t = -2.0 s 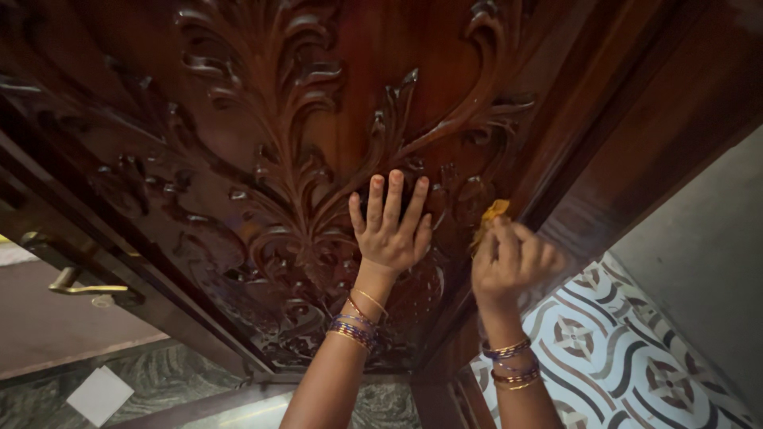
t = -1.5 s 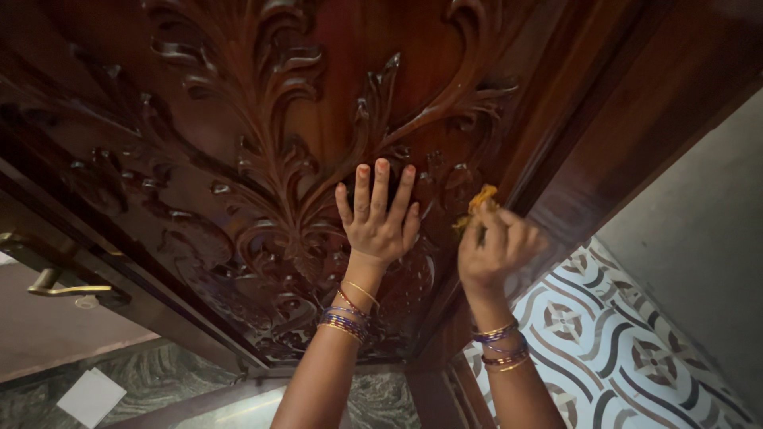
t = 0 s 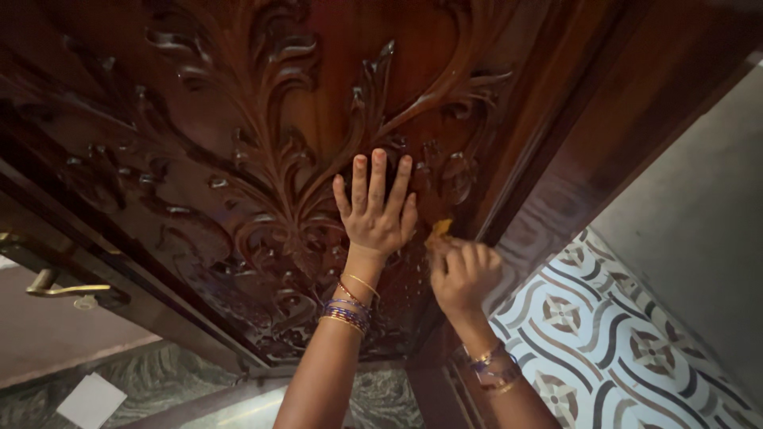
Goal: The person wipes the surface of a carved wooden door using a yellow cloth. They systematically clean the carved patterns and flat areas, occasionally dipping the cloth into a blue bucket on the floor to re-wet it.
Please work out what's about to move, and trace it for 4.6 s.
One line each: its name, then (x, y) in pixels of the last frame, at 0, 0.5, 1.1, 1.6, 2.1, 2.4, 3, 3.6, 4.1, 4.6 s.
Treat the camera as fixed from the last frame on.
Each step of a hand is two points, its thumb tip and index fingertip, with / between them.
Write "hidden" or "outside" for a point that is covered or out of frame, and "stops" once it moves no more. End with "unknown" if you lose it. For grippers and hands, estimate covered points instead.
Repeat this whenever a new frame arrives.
yellow cloth: (439, 231) (437, 172) (431, 175) (449, 182) (429, 222) (435, 189) (467, 204) (445, 276) (366, 388) (448, 246)
left hand: (409, 192)/(404, 156) (405, 191)/(403, 156) (406, 193)/(401, 158) (405, 192)/(402, 156) (405, 189)/(402, 154) (405, 194)/(400, 159) (403, 197)/(399, 162) outside/(313, 391) outside (318, 320)/(306, 286)
right hand: (438, 240)/(444, 245) (431, 184)/(435, 175) (429, 184)/(435, 175) (437, 200)/(445, 193) (430, 231)/(433, 231) (429, 208)/(434, 204) (460, 213)/(467, 211) (444, 284)/(447, 280) (378, 388)/(376, 379) (455, 248)/(465, 236)

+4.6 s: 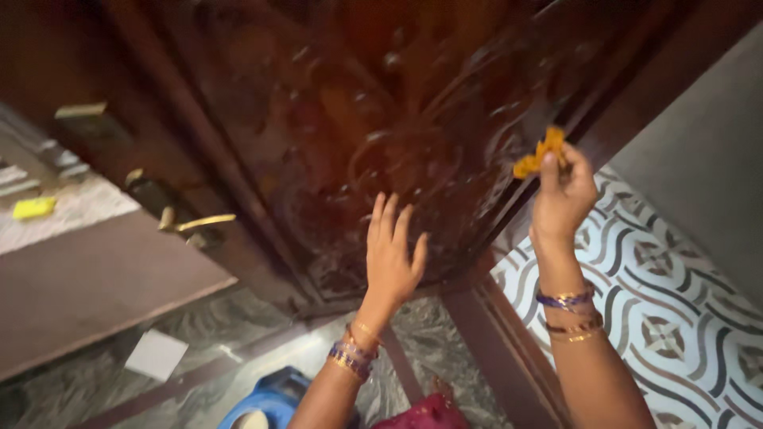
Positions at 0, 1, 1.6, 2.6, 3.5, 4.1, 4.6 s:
yellow cloth: (540, 154) (512, 94) (517, 99) (580, 68) (548, 94) (535, 85) (520, 85)
left hand: (422, 235)/(407, 206) (446, 131)/(453, 98) stops
right hand: (550, 154)/(557, 143) (504, 105)/(510, 101) (507, 110)/(512, 101) (564, 83)/(578, 65) (529, 119)/(536, 102) (524, 102)/(526, 88) (504, 99)/(509, 85)

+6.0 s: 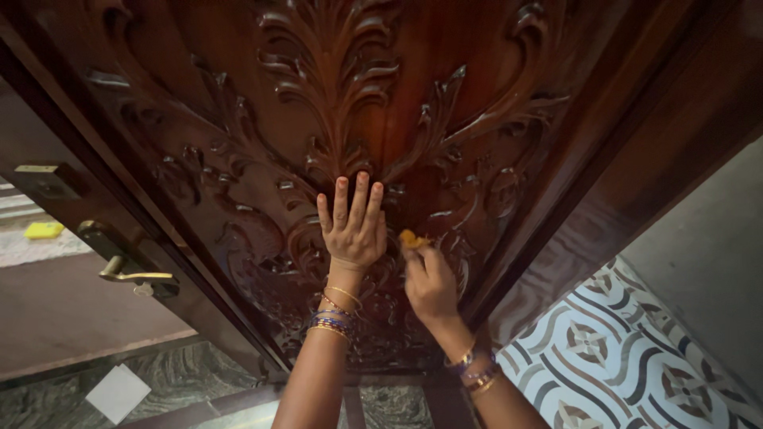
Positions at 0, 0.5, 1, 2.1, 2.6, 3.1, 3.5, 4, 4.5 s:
yellow cloth: (412, 241) (482, 206) (489, 243) (483, 241) (507, 222) (493, 237) (482, 220) (486, 241) (516, 249)
left hand: (376, 208)/(375, 179) (376, 205)/(372, 175) (376, 204)/(371, 175) (377, 206)/(369, 177) (377, 206)/(370, 177) (436, 236)/(404, 204) stops
right hand: (407, 255)/(406, 244) (470, 218)/(475, 210) (486, 253)/(499, 238) (476, 247)/(476, 242) (492, 235)/(496, 233) (481, 245)/(483, 243) (472, 238)/(475, 230) (488, 252)/(485, 244) (522, 255)/(519, 251)

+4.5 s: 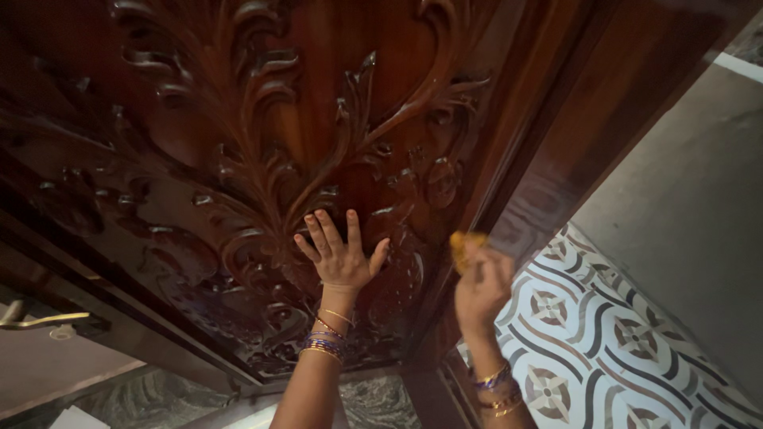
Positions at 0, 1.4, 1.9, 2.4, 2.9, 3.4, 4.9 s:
yellow cloth: (466, 247) (454, 231) (375, 344) outside outside outside (352, 369)
yellow cloth: hidden hidden outside outside outside outside (336, 349)
left hand: (385, 239)/(350, 212) (365, 345)/(357, 309) outside outside outside outside (329, 368)/(337, 354)
right hand: (473, 252)/(470, 248) (442, 238)/(444, 226) (386, 354)/(383, 338) outside outside outside (342, 371)/(343, 349)

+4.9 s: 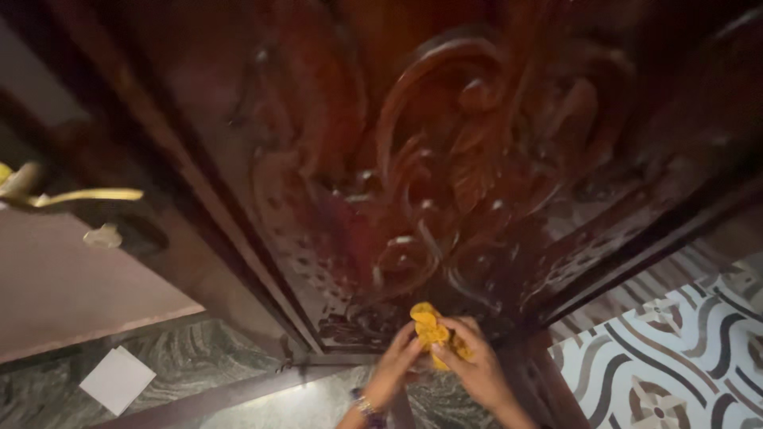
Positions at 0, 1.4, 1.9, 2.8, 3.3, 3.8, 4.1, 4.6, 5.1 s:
yellow cloth: (442, 348) (394, 235) (395, 245) (409, 243) (407, 213) (411, 130) (408, 158) (417, 163) (411, 209)
yellow cloth: (427, 322) (238, 249) stops
left hand: (414, 344)/(418, 328) (318, 222)/(325, 213) (316, 219)/(320, 210) (314, 218)/(317, 213) (315, 219)/(317, 212) (312, 216)/(315, 211) (314, 218)/(316, 212) stops
right hand: (435, 349)/(435, 323) (407, 245)/(402, 225) (420, 242)/(398, 233) (438, 237)/(409, 235) (427, 218)/(403, 211) (412, 144)/(416, 128) (414, 172)/(418, 150) (420, 179)/(429, 153) (418, 210)/(422, 203)

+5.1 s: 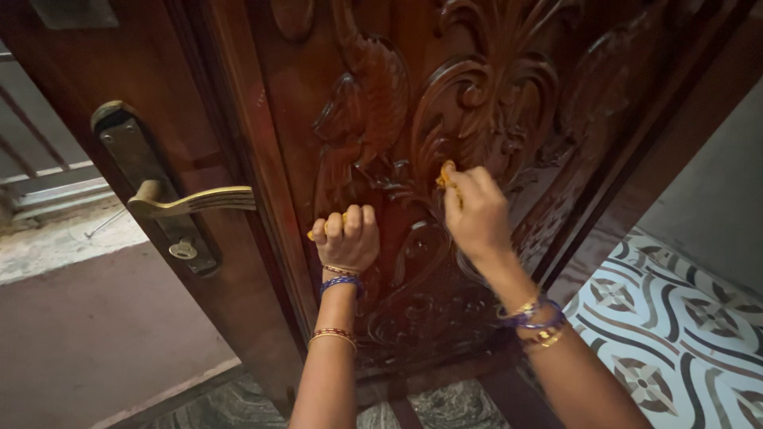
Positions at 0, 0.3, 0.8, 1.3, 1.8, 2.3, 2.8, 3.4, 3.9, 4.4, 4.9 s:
yellow cloth: (446, 175) (447, 161) (442, 180) (446, 122) (442, 109) (443, 137) (426, 150) (430, 117) (450, 132) (451, 134) (439, 176)
right hand: (451, 175)/(452, 169) (440, 170)/(441, 168) (433, 181)/(437, 173) (438, 130)/(442, 117) (433, 108)/(437, 100) (435, 136)/(434, 126) (423, 151)/(420, 144) (437, 128)/(435, 110) (447, 147)/(448, 139) (454, 152)/(456, 132) (445, 187)/(439, 177)

